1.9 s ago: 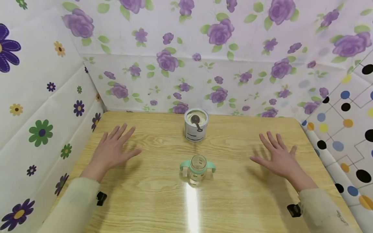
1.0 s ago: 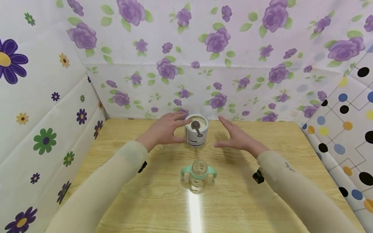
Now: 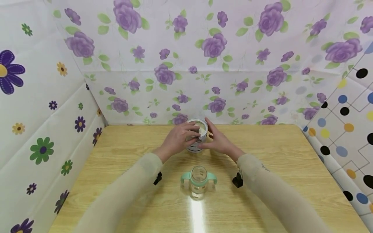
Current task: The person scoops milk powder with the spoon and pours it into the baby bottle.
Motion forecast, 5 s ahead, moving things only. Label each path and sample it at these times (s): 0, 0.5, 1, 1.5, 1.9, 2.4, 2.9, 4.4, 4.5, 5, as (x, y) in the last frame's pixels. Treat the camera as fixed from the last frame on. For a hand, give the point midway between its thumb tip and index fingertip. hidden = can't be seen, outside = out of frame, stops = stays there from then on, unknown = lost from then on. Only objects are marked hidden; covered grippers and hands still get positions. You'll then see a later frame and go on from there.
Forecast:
small metal spoon with ring-ended handle: (195, 133) (195, 133) (192, 126) (187, 121) (186, 122) (187, 122) (189, 120) (186, 121) stops
left hand: (196, 137) (196, 137) (194, 125) (184, 116) (182, 117) (182, 116) (186, 115) (184, 114) stops

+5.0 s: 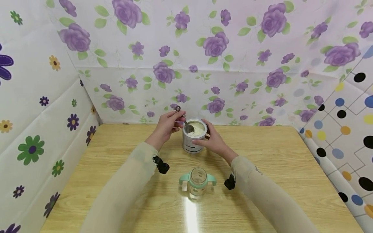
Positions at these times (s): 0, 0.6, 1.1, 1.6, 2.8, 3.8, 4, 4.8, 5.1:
left hand: (183, 113) (184, 113) (184, 113) (185, 111) (190, 118) (180, 118) (179, 117) stops

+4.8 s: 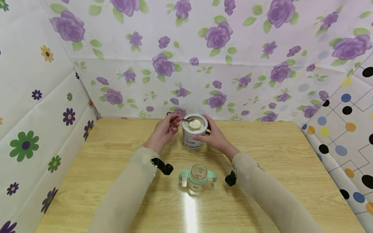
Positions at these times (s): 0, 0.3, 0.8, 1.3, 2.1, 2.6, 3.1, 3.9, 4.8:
small metal spoon with ring-ended handle: (185, 120) (186, 120) (186, 119) (184, 118) (178, 117) (178, 117) (174, 119) (175, 132) (186, 157)
left hand: (176, 114) (176, 113) (176, 112) (176, 112) (170, 110) (169, 110) (164, 112) (163, 123) (178, 148)
right hand: (195, 124) (195, 124) (195, 124) (196, 124) (214, 134) (207, 147) (202, 167) (193, 172) (193, 170)

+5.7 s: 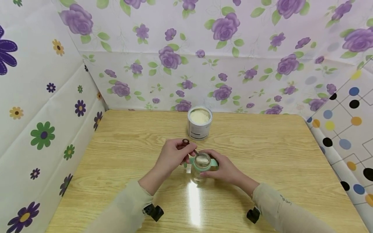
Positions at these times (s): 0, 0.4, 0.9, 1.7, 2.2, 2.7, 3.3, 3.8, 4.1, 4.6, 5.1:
small metal spoon with ring-ended handle: (196, 153) (197, 155) (196, 154) (194, 152) (194, 152) (189, 132) (188, 109) (189, 113) stops
left hand: (194, 147) (194, 148) (192, 150) (189, 143) (188, 143) (183, 123) (183, 104) (184, 107) stops
right hand: (197, 161) (197, 162) (197, 162) (197, 162) (197, 162) (198, 162) (197, 162) (199, 161) (205, 156) (212, 125) (203, 117)

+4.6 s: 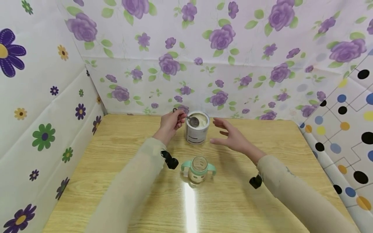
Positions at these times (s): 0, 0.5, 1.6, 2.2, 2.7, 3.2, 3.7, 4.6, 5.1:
small metal spoon with ring-ended handle: (188, 118) (188, 118) (195, 118) (196, 121) (193, 122) (190, 121) (188, 119) stops
left hand: (182, 112) (183, 112) (190, 114) (193, 117) (190, 118) (185, 115) (182, 111) stops
right hand: (209, 129) (201, 122) (196, 123) stops

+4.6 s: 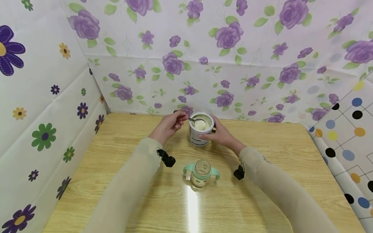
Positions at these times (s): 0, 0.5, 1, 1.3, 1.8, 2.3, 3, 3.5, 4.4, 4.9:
small metal spoon with ring-ended handle: (191, 120) (190, 120) (190, 119) (190, 120) (191, 118) (191, 117) (189, 119) (188, 147) (191, 160) (192, 159)
left hand: (185, 113) (183, 113) (183, 110) (183, 112) (185, 112) (184, 111) (181, 112) (180, 138) (184, 152) (184, 152)
right hand: (200, 124) (200, 124) (200, 124) (200, 124) (200, 124) (200, 124) (200, 125) (200, 125) (213, 125) (208, 159)

